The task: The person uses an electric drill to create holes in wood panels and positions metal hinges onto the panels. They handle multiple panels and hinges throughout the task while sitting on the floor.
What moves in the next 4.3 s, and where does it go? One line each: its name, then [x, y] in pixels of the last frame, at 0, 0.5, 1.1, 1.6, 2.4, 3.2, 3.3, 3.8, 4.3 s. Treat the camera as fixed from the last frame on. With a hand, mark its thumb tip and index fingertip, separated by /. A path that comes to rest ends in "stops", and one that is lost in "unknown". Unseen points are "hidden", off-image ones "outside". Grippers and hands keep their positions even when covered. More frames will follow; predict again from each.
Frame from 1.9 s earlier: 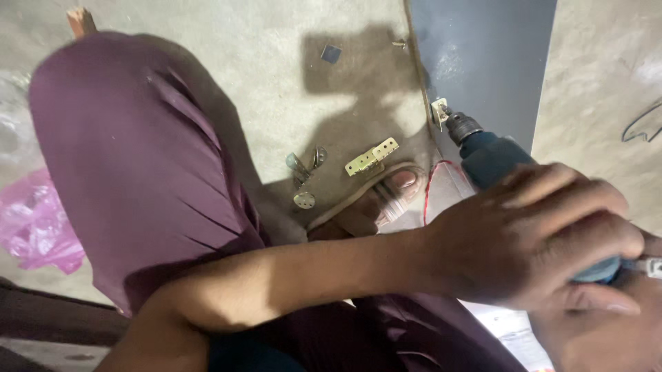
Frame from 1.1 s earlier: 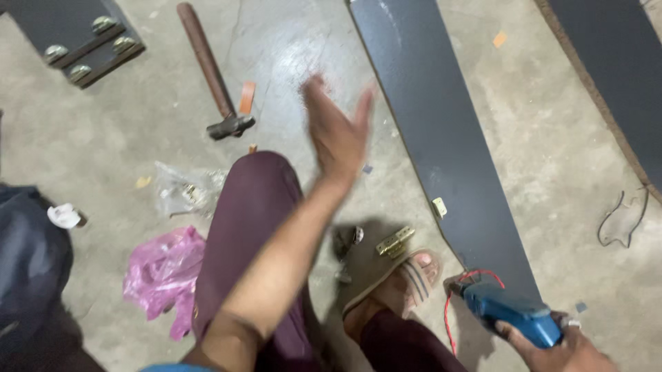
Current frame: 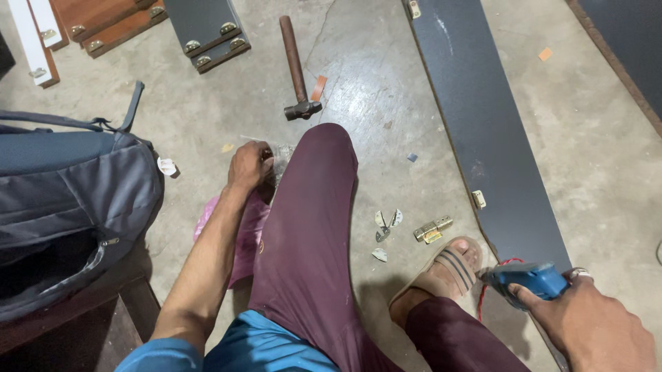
blue electric drill: [528, 280] [531, 281] [531, 294] [527, 296] [548, 316] [589, 312] [590, 312] [584, 314] [592, 314]
handful of brass screws: hidden hidden hidden [264, 146] [449, 116] [494, 206] [494, 205] [493, 208] [472, 207]
left hand: [275, 158]/[270, 150] [283, 157]/[274, 146] [275, 138]/[275, 136] [260, 142]/[263, 141] [458, 96]/[470, 87] [514, 193]/[511, 205] [515, 190]/[511, 204] [513, 194]/[506, 209] [482, 196]/[494, 195]
right hand: [519, 297]/[579, 295] [525, 290]/[588, 297] [521, 302]/[581, 307] [530, 327]/[521, 305] [529, 328]/[584, 336] [571, 331]/[612, 340] [568, 326]/[609, 336] [565, 330]/[605, 337] [567, 326]/[615, 341]

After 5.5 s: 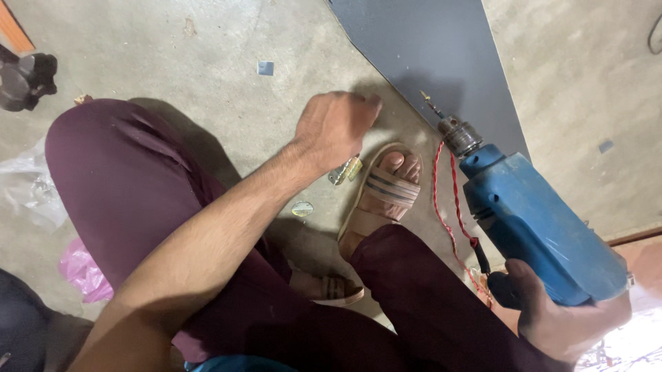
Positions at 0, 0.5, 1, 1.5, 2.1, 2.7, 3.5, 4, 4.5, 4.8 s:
blue electric drill: [538, 225] [555, 221] [572, 225] [569, 207] [532, 187] [491, 151] [486, 152] [534, 174] [531, 172] [527, 162]
handful of brass screws: hidden hidden hidden hidden hidden hidden [328, 79] [337, 80] [340, 84] [359, 83]
brass hinge: hidden [376, 98] [378, 74] [372, 71] [367, 72] [356, 73] [343, 76] stops
left hand: [357, 111]/[360, 115] [360, 100]/[366, 100] [360, 71]/[363, 70] [357, 71]/[358, 68] [354, 70]/[357, 69] [354, 67]/[352, 68] [322, 57]/[341, 54] [333, 50]/[353, 48] [334, 49]/[355, 54] [354, 66]/[369, 69]
right hand: [510, 262]/[580, 245] [513, 255]/[558, 225] [546, 285]/[584, 262] [541, 270]/[584, 240] [502, 244]/[549, 195] [463, 199]/[496, 160] [454, 195]/[500, 161] [497, 227]/[638, 206] [495, 215]/[592, 188] [504, 201]/[558, 174]

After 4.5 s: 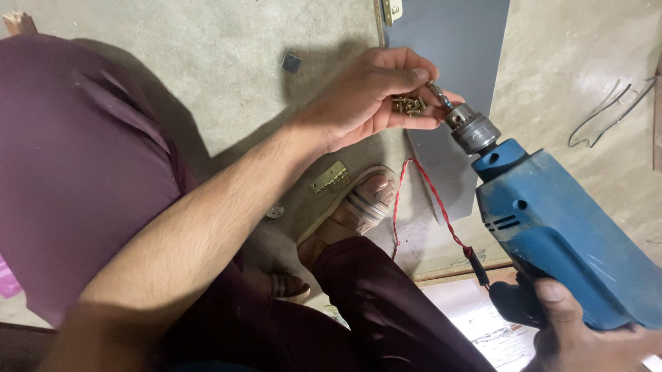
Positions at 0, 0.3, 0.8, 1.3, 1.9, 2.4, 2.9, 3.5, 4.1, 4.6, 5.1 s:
blue electric drill: [564, 238] [566, 231] [539, 204] [519, 211] [521, 198] [569, 247] [536, 262] [529, 260] [525, 257] [530, 256] [519, 252]
long dark grey wood panel: [455, 46] [455, 46] [455, 46] [455, 46] [455, 46] [447, 73] [434, 77] [422, 80] stops
handful of brass screws: [409, 105] [411, 104] hidden hidden hidden [391, 142] [407, 139] [430, 135] [423, 137] [389, 149] hidden
left hand: [422, 69]/[432, 79] [414, 86]/[425, 93] [397, 85]/[418, 96] [382, 85]/[384, 72] [403, 152]/[419, 148] [399, 118]/[416, 108] unknown
right hand: [540, 273]/[600, 258] [544, 261]/[587, 245] [497, 235]/[556, 205] [486, 264]/[519, 226] [488, 244]/[541, 219] [530, 273]/[576, 253] [516, 290]/[545, 279] [519, 297]/[538, 278] [515, 298]/[537, 275] [517, 298]/[548, 275] [505, 294]/[565, 289]

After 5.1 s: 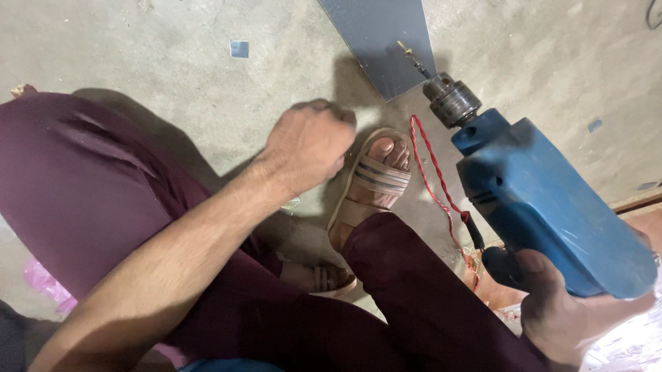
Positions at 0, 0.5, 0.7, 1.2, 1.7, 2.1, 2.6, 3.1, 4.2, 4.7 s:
blue electric drill: [548, 207] [548, 204] [549, 207] [547, 201] [533, 196] [510, 183] [518, 174] [465, 170] [484, 163] [529, 180]
brass hinge: hidden hidden hidden [367, 84] [373, 71] [371, 70] [366, 68] [361, 70] [353, 75] [353, 75]
left hand: [327, 140]/[327, 131] [318, 87]/[318, 98] [338, 99]/[339, 99] [356, 80]/[351, 87] [347, 66]/[362, 67] [350, 75]/[359, 63] [353, 67]/[358, 58] [354, 57]/[351, 60] [326, 44]/[341, 39] [344, 43]/[362, 49]
right hand: [528, 260]/[630, 246] [524, 257]/[615, 244] [523, 256]/[605, 239] [514, 239]/[547, 216] [499, 241]/[536, 220] [483, 232]/[520, 205] [489, 227]/[540, 181] [447, 222]/[490, 188] [462, 208]/[530, 162] [503, 226]/[606, 193]

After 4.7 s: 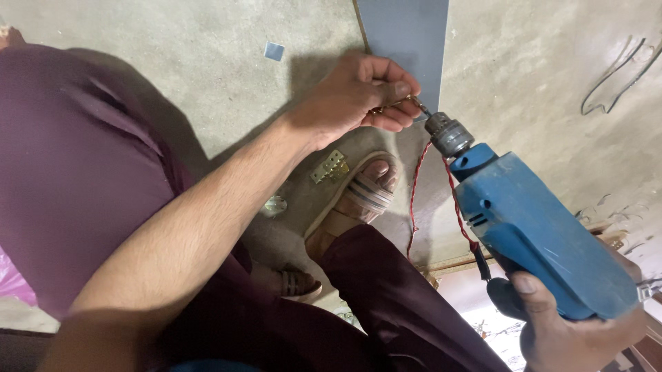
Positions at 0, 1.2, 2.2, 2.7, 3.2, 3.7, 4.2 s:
blue electric drill: [538, 232] [520, 214] [460, 198] [494, 199] [530, 220] stops
handful of brass screws: [381, 107] hidden hidden hidden [390, 87] stops
left hand: [405, 83]/[414, 91] [407, 90]/[409, 104] [397, 51]/[402, 51] [408, 58]/[412, 59] [401, 48]/[409, 55] [400, 44]/[411, 51] [397, 48]/[405, 49]
right hand: [517, 268]/[591, 251] [487, 248]/[544, 225] [454, 241]/[498, 206] [478, 248]/[543, 217] [515, 264]/[568, 240] [520, 267]/[569, 239] [518, 270]/[562, 244]

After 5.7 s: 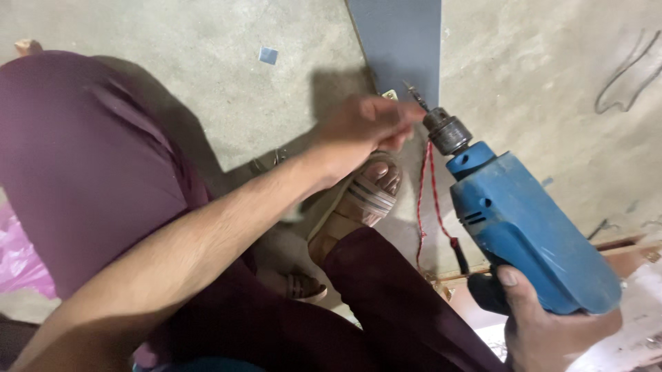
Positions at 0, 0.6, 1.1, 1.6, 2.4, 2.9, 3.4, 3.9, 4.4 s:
blue electric drill: [530, 229] [533, 228] [539, 230] [541, 232] [554, 241] [532, 228] [527, 225] [531, 223] [535, 227]
round metal hinge plate: hidden hidden [335, 133] [335, 139] [419, 118] [419, 113] [423, 116] [423, 113] [424, 110]
left hand: [411, 117]/[419, 118] [272, 144]/[285, 142] [318, 139]/[322, 137] [308, 143]/[321, 136] [408, 135]/[408, 129] [408, 126]/[409, 119] [414, 128]/[412, 125] [417, 126]/[411, 120] [416, 124]/[412, 117]
right hand: [507, 267]/[591, 263] [505, 263]/[572, 250] [509, 267]/[543, 247] [509, 268]/[546, 246] [539, 271]/[542, 273] [512, 267]/[523, 249] [501, 263]/[518, 244] [503, 261]/[522, 244] [509, 265]/[526, 247]

